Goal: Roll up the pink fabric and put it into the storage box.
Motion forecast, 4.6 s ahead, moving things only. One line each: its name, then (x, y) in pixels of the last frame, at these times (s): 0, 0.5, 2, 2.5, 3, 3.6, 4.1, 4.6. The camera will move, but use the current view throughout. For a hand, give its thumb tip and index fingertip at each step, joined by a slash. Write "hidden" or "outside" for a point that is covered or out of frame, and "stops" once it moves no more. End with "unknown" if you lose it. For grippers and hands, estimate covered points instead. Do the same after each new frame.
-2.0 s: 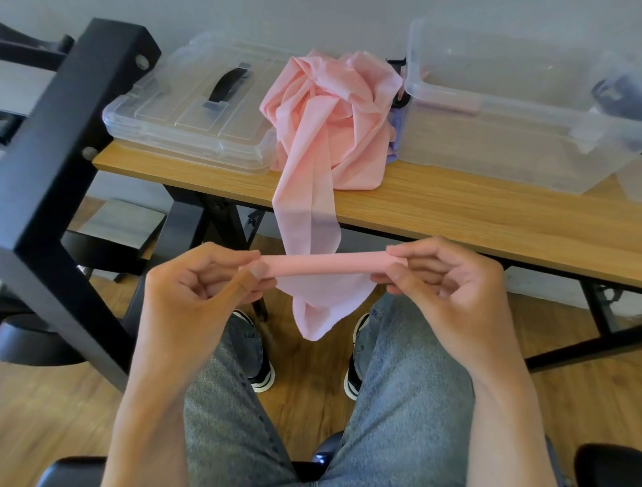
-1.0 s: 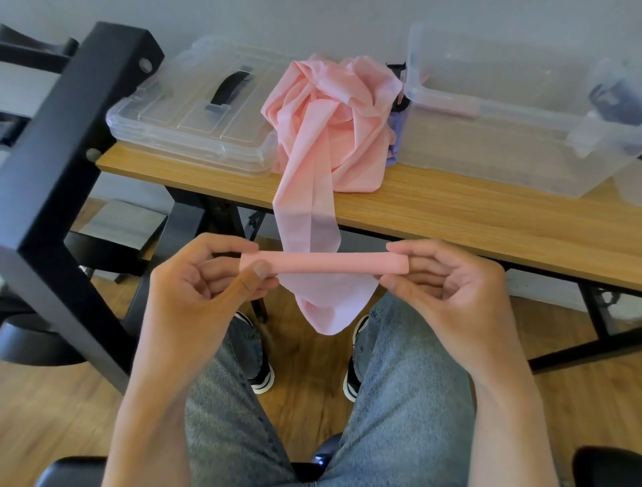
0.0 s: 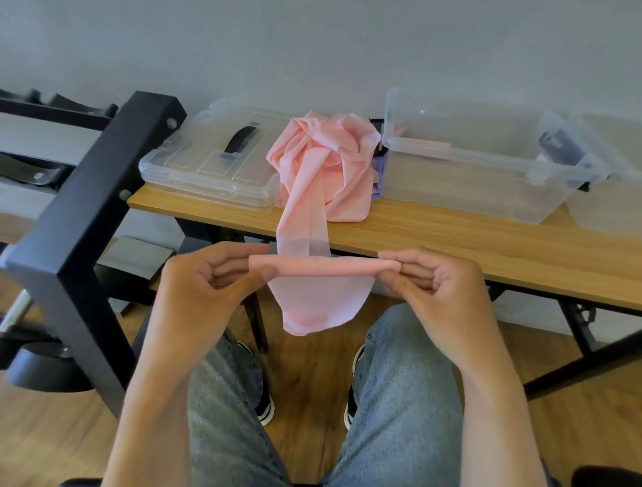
pink fabric strip: (321, 268) (332, 133) (320, 115) (313, 124) (315, 129) (322, 70) outside outside
left hand: (268, 272)/(268, 244) (271, 89)/(270, 82) (273, 72)/(274, 57) (268, 98)/(272, 83) (266, 105)/(268, 94) (267, 22)/outside outside unknown
right hand: (381, 279)/(377, 253) (446, 66)/(429, 76) (367, 95)/(366, 77) (358, 85)/(358, 88) (362, 95)/(362, 90) (380, 28)/(379, 21) outside outside

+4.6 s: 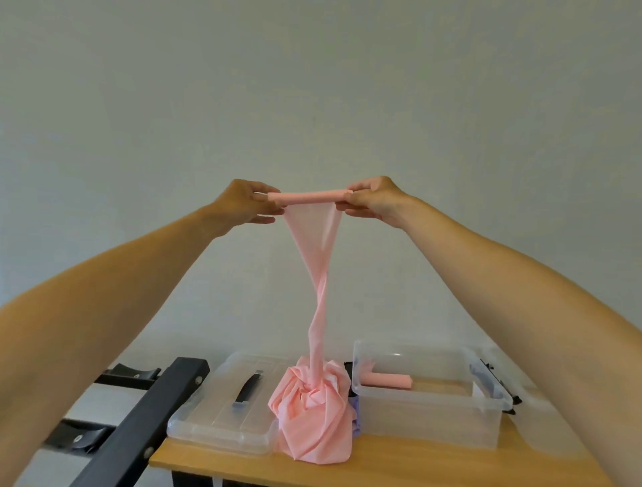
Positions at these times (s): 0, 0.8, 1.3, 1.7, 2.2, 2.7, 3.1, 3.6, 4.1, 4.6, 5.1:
pink fabric strip: (313, 223) (322, 212) (317, 314) (320, 374) (316, 421) (320, 473) outside outside outside outside outside
left hand: (281, 208)/(280, 198) (286, 193)/(285, 191) (285, 292)/(288, 292) (285, 346)/(286, 348) (279, 424)/(280, 409) outside/(276, 471) outside outside outside outside outside
right hand: (346, 199)/(344, 197) (352, 181)/(352, 176) (343, 285)/(345, 279) (344, 349)/(344, 343) (346, 406)/(344, 396) (353, 478)/(355, 450) outside outside outside outside outside

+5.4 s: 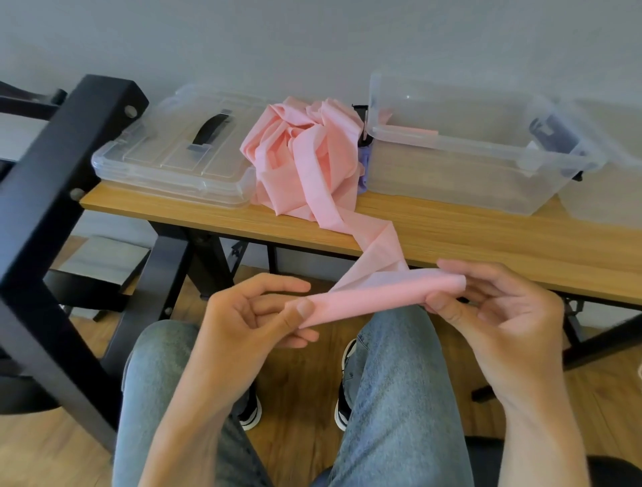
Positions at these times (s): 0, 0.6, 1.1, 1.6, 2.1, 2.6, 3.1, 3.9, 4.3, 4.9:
pink fabric strip: (375, 289) (361, 285) (356, 291) (309, 293) (310, 312) (312, 332) (309, 347) (279, 334) (312, 298) (312, 291)
left hand: (302, 313)/(305, 287) (302, 311)/(300, 290) (292, 330)/(297, 291) (232, 325)/(244, 298) (260, 361)/(270, 315) (294, 320)/(305, 309) (282, 315)/(282, 323) (237, 320)/(243, 325) (248, 299)/(263, 299) (255, 309)/(260, 292)
right hand: (433, 302)/(443, 261) (420, 301)/(422, 278) (408, 310)/(406, 278) (353, 307)/(351, 283) (353, 315)/(348, 291) (353, 342)/(341, 321) (357, 350)/(345, 334) (328, 331)/(323, 314) (377, 301)/(377, 281) (375, 301)/(375, 278)

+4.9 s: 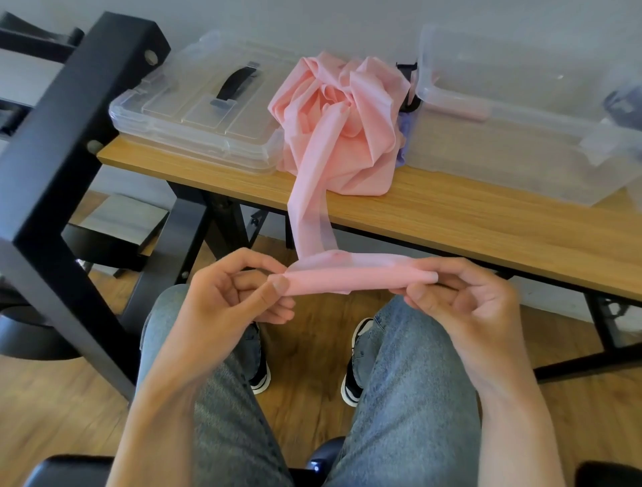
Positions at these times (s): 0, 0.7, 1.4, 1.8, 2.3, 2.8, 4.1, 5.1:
pink fabric strip: (343, 273) (343, 282) (345, 280) (343, 294) (345, 272) outside hidden outside
left hand: (279, 287)/(285, 268) (292, 305)/(304, 281) (297, 311)/(306, 283) (305, 327)/(309, 305) (296, 286)/(303, 262) outside unknown
right hand: (413, 291)/(415, 265) (413, 288)/(412, 267) (412, 289)/(411, 268) (406, 297)/(402, 280) (418, 291)/(418, 262) outside unknown

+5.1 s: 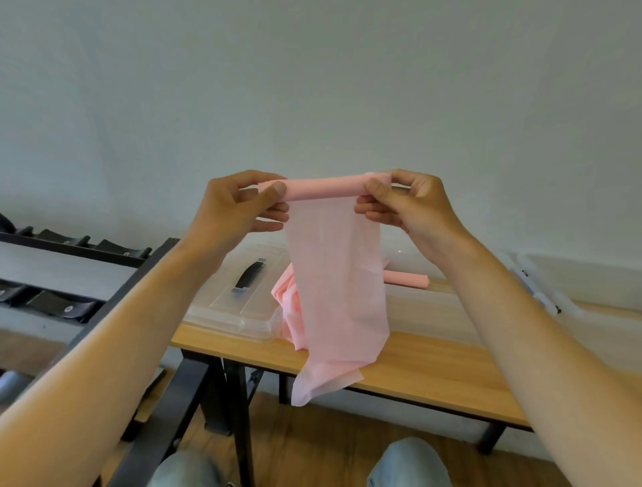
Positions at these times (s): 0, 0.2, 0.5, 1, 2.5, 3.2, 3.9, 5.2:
pink fabric strip: (333, 246) (330, 277) (324, 302) (324, 387) (332, 440) (331, 429) (330, 433) (334, 437)
left hand: (280, 186)/(285, 184) (280, 240)/(282, 223) (271, 284)/(282, 275) (278, 404)/(283, 380) (283, 449)/(286, 407) (289, 425)/(290, 406) (286, 428)/(288, 417) (286, 462)/(293, 427)
right hand: (371, 180)/(365, 183) (364, 223)/(362, 218) (365, 272)/(364, 246) (364, 387)/(357, 371) (379, 434)/(381, 395) (379, 423)/(375, 411) (377, 429)/(372, 410) (376, 439)/(379, 400)

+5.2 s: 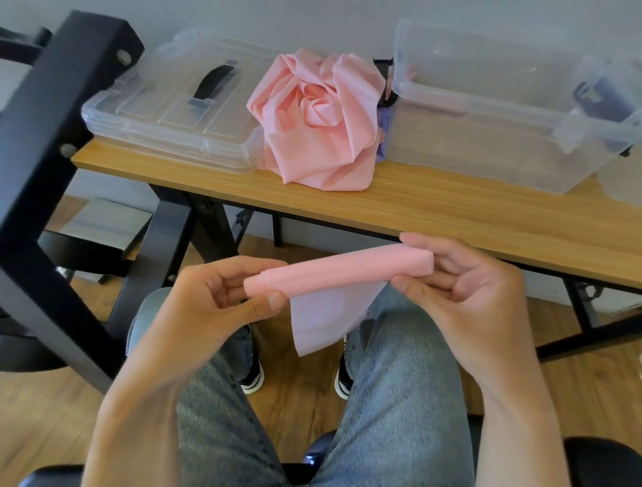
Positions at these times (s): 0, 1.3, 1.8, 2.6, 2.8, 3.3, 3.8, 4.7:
left hand: (274, 307)/(282, 269) (279, 291)/(284, 264) (279, 281)/(289, 262) (280, 285)/(283, 260) (281, 289)/(286, 269) (285, 297)/(285, 266) stops
right hand: (395, 285)/(404, 240) (392, 277)/(395, 256) (397, 274)/(401, 250) (386, 283)/(395, 249) (382, 289)/(389, 248) (379, 289)/(384, 252) (375, 291)/(381, 258) (376, 292)/(377, 260)

